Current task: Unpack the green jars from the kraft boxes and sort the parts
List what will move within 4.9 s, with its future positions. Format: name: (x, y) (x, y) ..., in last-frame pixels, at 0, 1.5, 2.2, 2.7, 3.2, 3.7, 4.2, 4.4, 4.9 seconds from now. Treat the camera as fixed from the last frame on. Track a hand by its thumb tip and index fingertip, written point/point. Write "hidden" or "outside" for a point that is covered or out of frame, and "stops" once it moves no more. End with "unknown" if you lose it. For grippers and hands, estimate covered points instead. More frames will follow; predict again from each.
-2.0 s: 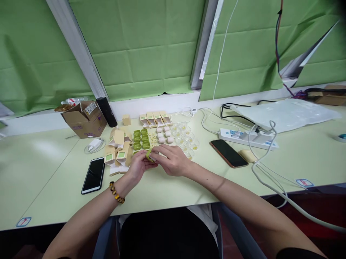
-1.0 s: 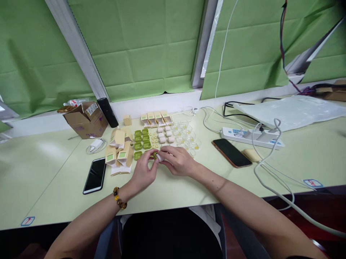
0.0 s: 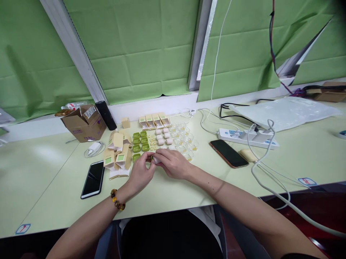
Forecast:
green square jar lid: (151, 158) (149, 151) (151, 152) (157, 156) stops
white jar insert: (156, 160) (173, 153) (174, 156) hidden hidden hidden hidden hidden hidden
left hand: (153, 161)/(156, 156) (151, 155)/(145, 146) (153, 157)/(148, 148) (157, 162)/(154, 148) (155, 158)/(153, 158) (156, 158)/(152, 160) (155, 158)/(149, 158) (156, 159)/(149, 156) (159, 163)/(155, 150)
right hand: (157, 162)/(152, 156) (176, 155)/(175, 154) (176, 147)/(174, 147) (159, 162)/(152, 148) (158, 163)/(154, 151) (156, 165)/(153, 152) (156, 164)/(153, 152) (156, 164)/(153, 152) (159, 161)/(157, 155)

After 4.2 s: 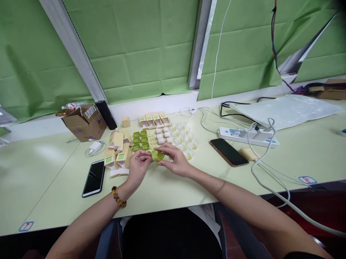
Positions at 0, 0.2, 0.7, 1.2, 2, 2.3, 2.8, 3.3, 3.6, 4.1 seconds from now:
green square jar lid: (157, 155) (158, 155) (157, 156) (157, 161) (151, 162) (149, 169) stops
small pale yellow ring piece: (150, 155) (151, 154) (154, 154) (158, 153) (161, 151) (155, 148) hidden hidden hidden (156, 153)
left hand: (155, 157)/(149, 156) (156, 158)/(149, 155) (160, 161)/(155, 149) (160, 166)/(158, 155) (153, 167)/(153, 156) (151, 174)/(151, 167) (148, 173)/(148, 175) (149, 172)/(150, 174) (139, 160)/(138, 156) (119, 139)/(111, 136)
right hand: (156, 163)/(153, 151) (156, 162)/(153, 151) (159, 160)/(157, 154) (160, 159)/(157, 160) (162, 150)/(161, 152) (158, 152)/(158, 153) (159, 151)/(158, 151) (159, 150)/(158, 152) (160, 152)/(159, 152) (165, 162)/(166, 162)

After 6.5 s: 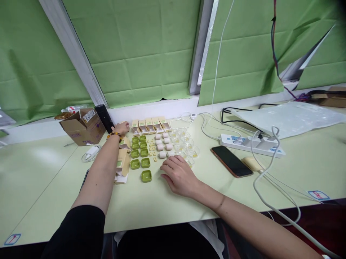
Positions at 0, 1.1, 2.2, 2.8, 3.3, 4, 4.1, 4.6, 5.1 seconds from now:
kraft box with green label: hidden (157, 154) (163, 180) (163, 180) (161, 176) (150, 160) (149, 160) (150, 162) (148, 160)
right hand: (163, 174)/(163, 173) (156, 167)/(155, 147) (181, 185)/(175, 171) (171, 192)/(167, 168) (168, 179)/(157, 168) (155, 164)/(148, 145) (156, 165)/(148, 146) (161, 164)/(155, 146) (165, 158)/(154, 159)

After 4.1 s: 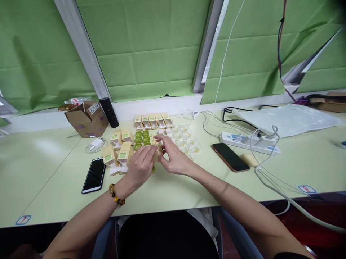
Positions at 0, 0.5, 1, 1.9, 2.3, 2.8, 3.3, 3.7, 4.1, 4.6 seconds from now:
kraft box with green label: (155, 152) (155, 154) (153, 151) (151, 150) (149, 144) (149, 142) (155, 144) (159, 140) (157, 143) (158, 143)
green square jar lid: hidden hidden (155, 148) (161, 145) (173, 153) (170, 172) stops
clear plastic jar body: hidden hidden hidden (159, 148) (171, 157) (170, 178) stops
left hand: (148, 158)/(159, 146) (149, 158)/(157, 147) (151, 156)/(156, 143) (149, 155)/(155, 141) (150, 150)/(146, 137) (146, 144)/(144, 139) (147, 144)/(148, 142) (155, 156)/(148, 141) (154, 154)/(148, 143) (155, 161)/(148, 144)
right hand: (161, 157)/(154, 138) (165, 156)/(161, 139) (170, 150)/(160, 150) (165, 145)/(169, 146) (173, 151)/(178, 153) (171, 168)/(169, 163) (159, 147)/(154, 145) (163, 145)/(160, 143) (160, 148)/(159, 144) (161, 146)/(160, 144)

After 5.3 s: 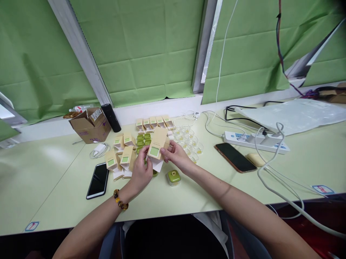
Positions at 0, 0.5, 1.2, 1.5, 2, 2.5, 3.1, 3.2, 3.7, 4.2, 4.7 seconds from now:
kraft box with green label: (158, 147) (160, 147) (158, 146) (129, 117) (130, 124) (133, 127) stops
green square jar lid: (174, 176) (174, 176) (174, 176) (174, 176) (174, 176) (174, 176) (174, 176) (174, 176) (164, 154) (160, 159) (146, 150)
clear plastic jar body: (173, 181) (173, 181) (173, 181) (173, 181) (173, 181) (173, 181) (173, 181) (173, 181) (167, 157) (164, 163) (169, 164)
left hand: (153, 156)/(151, 147) (158, 158)/(151, 147) (152, 148)/(151, 155) (126, 120)/(125, 124) (131, 127)/(128, 128) (133, 126)/(129, 126) (173, 181)/(169, 165) (176, 188)/(172, 169) (166, 157)/(164, 157) (160, 154)/(160, 155) (146, 146)/(147, 149)
right hand: (160, 149)/(163, 145) (161, 148)/(165, 142) (164, 143)/(168, 140) (169, 144)/(171, 142) (165, 151)/(166, 148) (166, 153)/(166, 149) (173, 147)/(173, 146) (173, 148)/(173, 146) (168, 157)/(165, 148) (161, 166)/(161, 153) (170, 167)/(167, 150)

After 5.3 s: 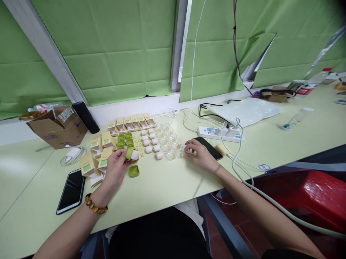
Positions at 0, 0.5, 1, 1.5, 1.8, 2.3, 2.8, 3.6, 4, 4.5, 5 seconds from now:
green square jar lid: (130, 154) (130, 154) (133, 158) (134, 161) (138, 154) (136, 157) (133, 157) (137, 155) (129, 149) (131, 150) (131, 150)
white jar insert: (135, 155) (135, 155) (137, 156) (139, 160) (142, 156) (141, 158) (138, 157) (145, 149) (149, 153) (150, 157) (150, 158)
left hand: (130, 149)/(130, 151) (131, 151)/(131, 153) (134, 154)/(134, 154) (137, 156)/(138, 158) (136, 158)/(136, 147) (138, 161)/(140, 150) (134, 159)/(139, 149) (139, 158)/(137, 149) (132, 152)/(126, 144) (133, 153)/(128, 145) (134, 154)/(129, 145)
right hand: (187, 153)/(186, 154) (187, 153)/(184, 150) (154, 158)/(147, 155) (143, 163)/(135, 157) (144, 159)/(139, 153) (144, 160)/(137, 152) (141, 159)/(133, 152) (147, 152)/(145, 144) (150, 156)/(149, 152) (152, 160)/(151, 156) (153, 154)/(150, 149)

